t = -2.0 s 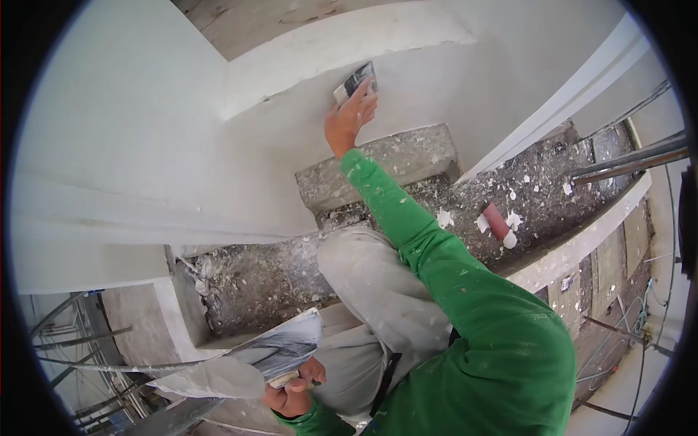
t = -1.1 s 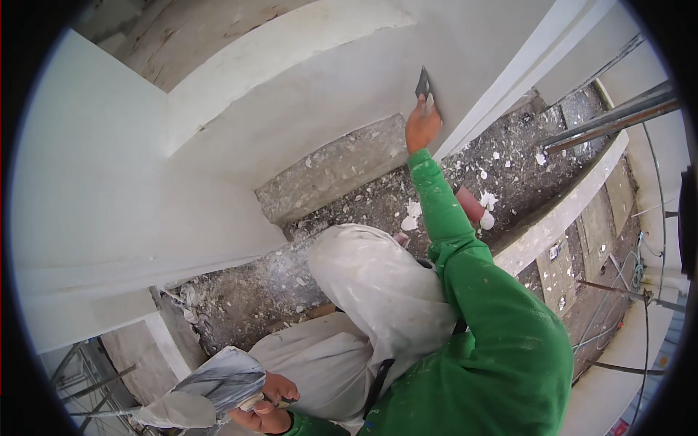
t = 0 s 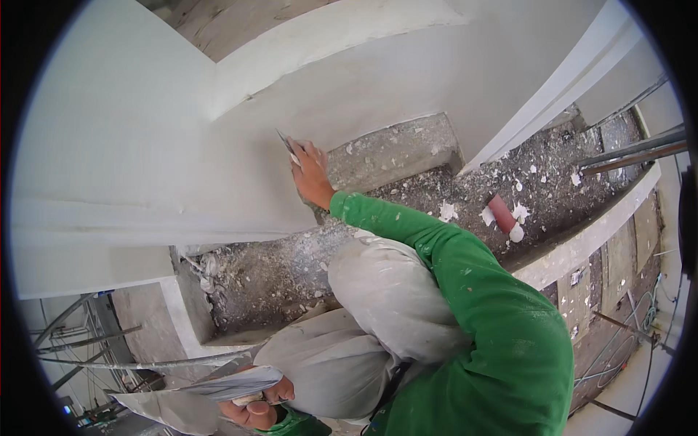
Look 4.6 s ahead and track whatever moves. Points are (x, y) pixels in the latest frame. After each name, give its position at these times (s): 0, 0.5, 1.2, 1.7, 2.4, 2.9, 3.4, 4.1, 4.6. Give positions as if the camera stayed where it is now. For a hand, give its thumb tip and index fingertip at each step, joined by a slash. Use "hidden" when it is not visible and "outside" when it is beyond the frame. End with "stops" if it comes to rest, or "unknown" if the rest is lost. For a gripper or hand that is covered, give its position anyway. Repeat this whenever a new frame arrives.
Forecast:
small flat metal scraper with wooden grip: (289, 147) (344, 172) (418, 209) (354, 214) (374, 143) (377, 192) (363, 165) (326, 178) (360, 186)
wide putty knife with handle: (213, 392) (348, 234) (392, 190) (422, 180) (416, 138) (458, 114) (470, 128) (451, 141) (431, 139)
left hand: (249, 407)/(236, 367) (335, 269)/(352, 251) (406, 218)/(406, 209) (359, 233)/(350, 220) (378, 174)/(388, 152) (371, 209)/(374, 188) (351, 167)/(344, 163) (307, 180)/(299, 170) (336, 189)/(335, 183)
right hand: (296, 162)/(294, 134) (391, 225)/(366, 198) (428, 218)/(415, 218) (440, 224)/(427, 211) (430, 180)/(427, 175) (466, 158)/(464, 155) (470, 170)/(464, 160) (464, 171)/(451, 164) (428, 191)/(412, 175)

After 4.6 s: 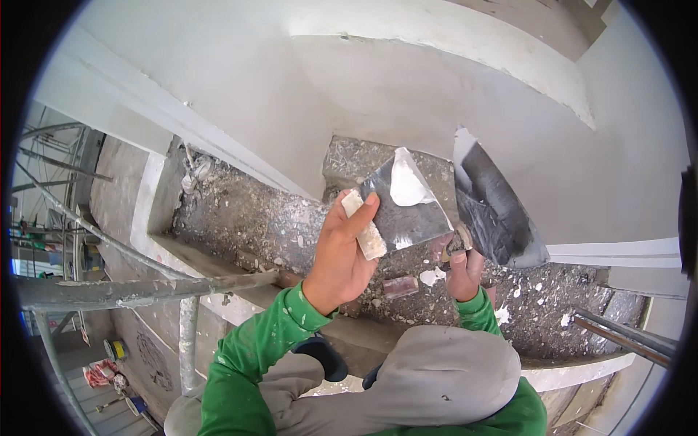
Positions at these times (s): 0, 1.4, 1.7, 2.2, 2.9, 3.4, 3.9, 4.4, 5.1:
small flat metal scraper with wooden grip: (399, 207) (168, 296) (157, 308) (161, 303) (154, 295) (153, 290) (125, 310) (114, 336) (155, 300)
wide putty knife with handle: (494, 209) (313, 114) (314, 109) (304, 87) (306, 84) (312, 69) (330, 152) (317, 142) (355, 155)
left hand: (374, 192)/(377, 184) (135, 289)/(130, 271) (121, 297)/(115, 272) (126, 296)/(118, 261) (119, 292)/(108, 248) (115, 303)/(101, 249) (104, 327)/(83, 265) (91, 346)/(80, 304) (114, 313)/(97, 246)
right hand: (456, 256)/(451, 228) (313, 142)/(317, 127) (319, 134)/(318, 120) (316, 124)/(318, 104) (307, 116)/(307, 97) (300, 112)/(302, 92) (331, 181)/(334, 168) (324, 167)/(327, 156) (357, 171)/(357, 164)

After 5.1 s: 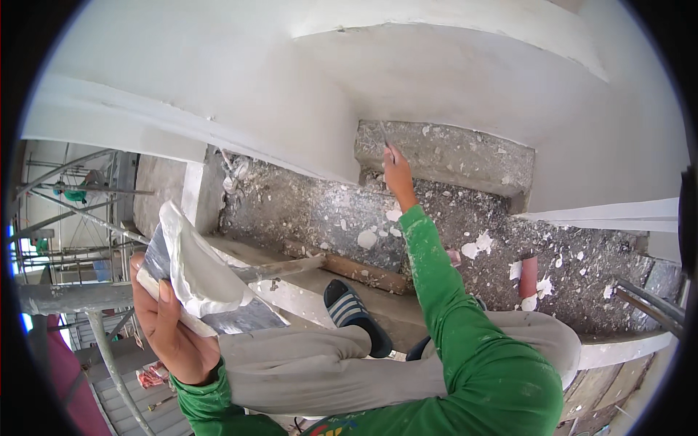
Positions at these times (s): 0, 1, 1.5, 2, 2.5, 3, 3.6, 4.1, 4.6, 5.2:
small flat metal scraper with wooden grip: (202, 278) (190, 256) (329, 118) (373, 107) (365, 108) (315, 59) (319, 52) (443, 48) (524, 123) (449, 167)
wide putty knife with handle: (385, 135) (362, 146) (608, 286) (529, 380) hidden hidden hidden hidden hidden (631, 363)
left hand: (165, 291)/(149, 240) (140, 277)/(130, 220) (294, 102)/(305, 80) (330, 83)/(344, 61) (346, 104)/(357, 84) (319, 72)/(311, 63) (337, 63)/(312, 51) (471, 65)/(432, 38) (525, 143)/(524, 113) (414, 164)/(444, 141)
right hand: (388, 150)/(389, 143) (363, 180)/(369, 166) (607, 326)/(592, 331) (534, 406)/(531, 403) (627, 398)/(625, 387) unknown

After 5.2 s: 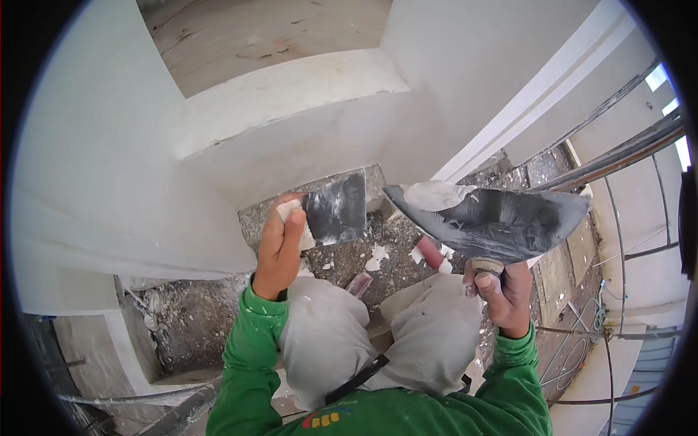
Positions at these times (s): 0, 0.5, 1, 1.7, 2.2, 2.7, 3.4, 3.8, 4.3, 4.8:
small flat metal scraper with wooden grip: (327, 213) (303, 226) (229, 261) (188, 172) (307, 131) (227, 166) (225, 159) (231, 174) (222, 159) (225, 158)
wide putty knife with handle: (491, 221) (454, 205) (457, 229) (521, 205) (505, 199) (509, 196) (510, 193) (514, 193) (513, 192) (501, 192)
left hand: (309, 221)/(317, 201) (269, 226)/(275, 199) (220, 263)/(216, 254) (197, 180)/(184, 174) (319, 144)/(301, 126) (239, 173)/(233, 152) (233, 167)/(234, 146) (238, 181)/(238, 160) (232, 164)/(234, 146) (235, 161)/(239, 146)
right hand: (473, 277)/(467, 252) (485, 227)/(470, 209) (490, 231)/(469, 220) (523, 231)/(520, 217) (512, 229)/(510, 213) (516, 227)/(515, 213) (518, 224)/(516, 209) (522, 225)/(521, 211) (520, 225)/(519, 211) (512, 221)/(513, 208)

